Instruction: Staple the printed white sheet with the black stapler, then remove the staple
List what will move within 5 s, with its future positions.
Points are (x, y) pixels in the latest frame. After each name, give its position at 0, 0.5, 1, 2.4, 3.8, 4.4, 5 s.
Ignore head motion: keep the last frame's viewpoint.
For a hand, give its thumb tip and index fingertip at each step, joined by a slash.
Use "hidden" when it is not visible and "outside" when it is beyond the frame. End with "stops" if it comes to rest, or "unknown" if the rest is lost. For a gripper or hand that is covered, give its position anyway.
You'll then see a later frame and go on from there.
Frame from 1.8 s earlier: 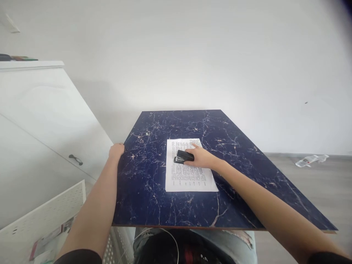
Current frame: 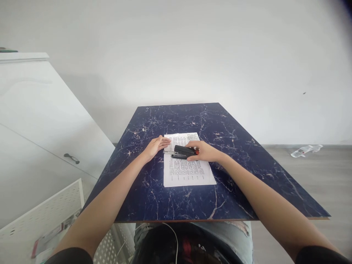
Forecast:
black stapler: (185, 152) (182, 146) (184, 142) (187, 151) stops
small silver staple strip: (144, 129) (144, 129) (144, 129) (144, 129) (144, 129) (144, 132) (168, 144)
left hand: (163, 134)/(170, 141) (162, 133)/(171, 139) (170, 144)/(171, 142) (173, 151)/(175, 148) (147, 137)/(147, 132) (144, 137)/(147, 134) (169, 145)/(170, 144)
right hand: (188, 157)/(185, 151) (188, 148)/(179, 146) (192, 144)/(183, 144) (188, 156)/(190, 152) (218, 132)/(222, 131) (217, 131)/(215, 131) (210, 134)/(205, 134)

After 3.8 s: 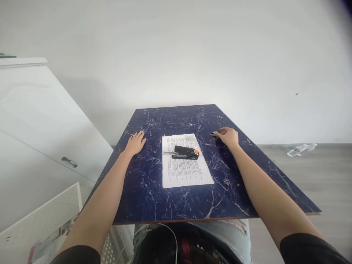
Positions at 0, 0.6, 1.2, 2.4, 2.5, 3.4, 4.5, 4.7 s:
black stapler: (185, 153) (185, 153) (185, 153) (184, 152) (185, 152) (212, 139) (202, 141) (200, 141)
small silver staple strip: (142, 131) (143, 134) (166, 146) hidden hidden hidden hidden hidden
left hand: (146, 139)/(146, 134) (142, 139)/(145, 136) (167, 147)/(168, 146) (166, 154)/(170, 151) (170, 154)/(173, 150) (164, 148)/(167, 143) (170, 149)/(173, 143) (171, 150)/(173, 143)
right hand: (215, 133)/(219, 133) (214, 133)/(212, 132) (207, 136)/(202, 135) (186, 159)/(180, 149) (185, 159)/(179, 149) (209, 138)/(206, 134) (198, 144)/(194, 139) (195, 144)/(192, 139)

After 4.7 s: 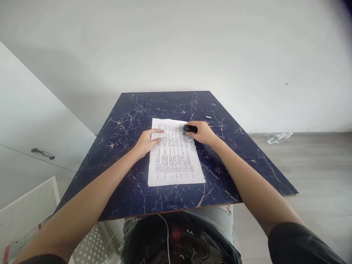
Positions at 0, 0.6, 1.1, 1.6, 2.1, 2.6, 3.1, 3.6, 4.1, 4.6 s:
black stapler: (192, 130) (192, 127) (192, 128) (191, 128) (190, 129) (185, 130) (187, 128) (197, 128) (165, 141) (172, 147)
printed white sheet: (174, 150) (173, 151) (173, 151) (174, 150) (175, 151) (175, 151) (175, 152) (163, 149) (163, 152) (173, 154)
left hand: (161, 139)/(164, 132) (161, 139)/(163, 133) (161, 139)/(164, 133) (162, 139)/(165, 133) (162, 140)/(165, 133) (162, 140)/(165, 134) (162, 139)/(165, 134) (151, 137)/(153, 133) (148, 139)/(155, 135) (135, 133)/(142, 128)
right hand: (187, 133)/(184, 128) (189, 130)/(185, 124) (189, 131)/(184, 125) (188, 131)/(182, 125) (185, 130)/(180, 124) (182, 133)/(178, 122) (182, 130)/(180, 125) (198, 133)/(196, 125) (170, 144)/(169, 139) (177, 154)/(173, 145)

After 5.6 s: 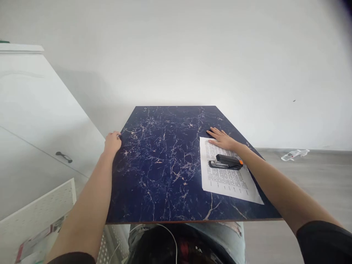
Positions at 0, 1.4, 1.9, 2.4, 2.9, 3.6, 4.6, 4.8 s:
black stapler: (227, 162) (227, 162) (143, 160) (165, 157) (186, 151) (186, 151) (189, 142) (187, 151)
printed white sheet: (226, 171) (226, 171) (144, 168) (164, 165) (186, 160) stops
left hand: (120, 139)/(124, 135) (118, 141)/(120, 138) (119, 141)/(120, 137) (118, 141)/(119, 137) (160, 135)/(164, 135) (163, 136)/(168, 139) (161, 134)/(162, 134) (161, 133)/(162, 134)
right hand: (209, 141)/(207, 131) (138, 130)/(139, 129) (144, 168)/(142, 161) (167, 165)/(166, 158) (192, 152)/(187, 142) (195, 149)/(191, 146) (191, 147)/(189, 141) (189, 154)/(188, 149)

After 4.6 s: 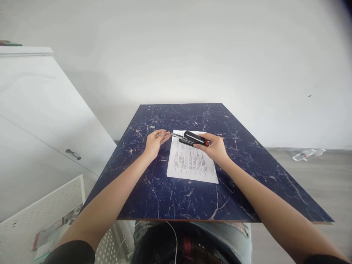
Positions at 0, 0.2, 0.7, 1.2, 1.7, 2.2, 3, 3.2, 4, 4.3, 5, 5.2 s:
black stapler: (194, 139) (191, 149) (188, 151) stops
small silver staple strip: (152, 127) (152, 127) (152, 127) (152, 127) (152, 127) (153, 127) (165, 136) (175, 150) hidden hidden hidden hidden
left hand: (165, 131)/(166, 132) (166, 131)/(166, 131) (182, 149)/(183, 147) (173, 139)/(176, 136) (154, 136)/(154, 129) (151, 136)/(154, 131) (161, 137)/(163, 138) (174, 151)/(175, 151) (175, 153)/(177, 153) (169, 153)/(174, 149) (176, 147)/(180, 147) (176, 147)/(178, 146)
right hand: (196, 144)/(194, 139) (194, 152)/(192, 146) (187, 154)/(181, 148) (195, 145)/(190, 145) (219, 135)/(218, 135) (220, 135)/(217, 132) (219, 136)/(216, 133) (217, 136)/(213, 134) (216, 137)/(213, 135) (207, 139)/(205, 137) (193, 157)/(188, 146) (189, 156)/(186, 148)

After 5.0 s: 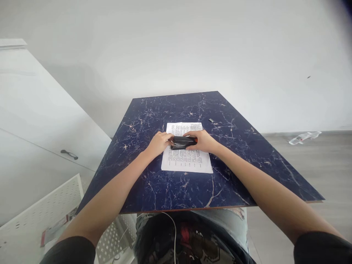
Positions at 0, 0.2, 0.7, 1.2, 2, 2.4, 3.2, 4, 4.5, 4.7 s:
black stapler: (183, 142) (184, 142) (183, 144) (214, 127) (210, 128) (183, 150) (217, 152) (234, 154) (221, 151) (204, 150)
printed white sheet: (186, 150) (186, 150) (186, 149) (186, 151) (184, 152) (186, 154) (217, 155) (228, 156) (219, 153) (202, 151)
left hand: (171, 140)/(175, 140) (171, 140)/(173, 139) (167, 141)/(168, 133) (165, 147)/(168, 133) (168, 143)/(169, 137) (169, 143)/(169, 135) (167, 141)/(168, 137) (151, 131)/(154, 132) (148, 129)/(152, 129) (141, 128)/(145, 128)
right hand: (188, 148)/(183, 138) (184, 148)/(180, 140) (183, 145)/(175, 138) (212, 129)/(206, 122) (207, 131)/(205, 127) (180, 154)/(179, 151) (213, 156)/(211, 152) (211, 135)/(209, 122) (202, 132)/(203, 121) (188, 131)/(192, 121)

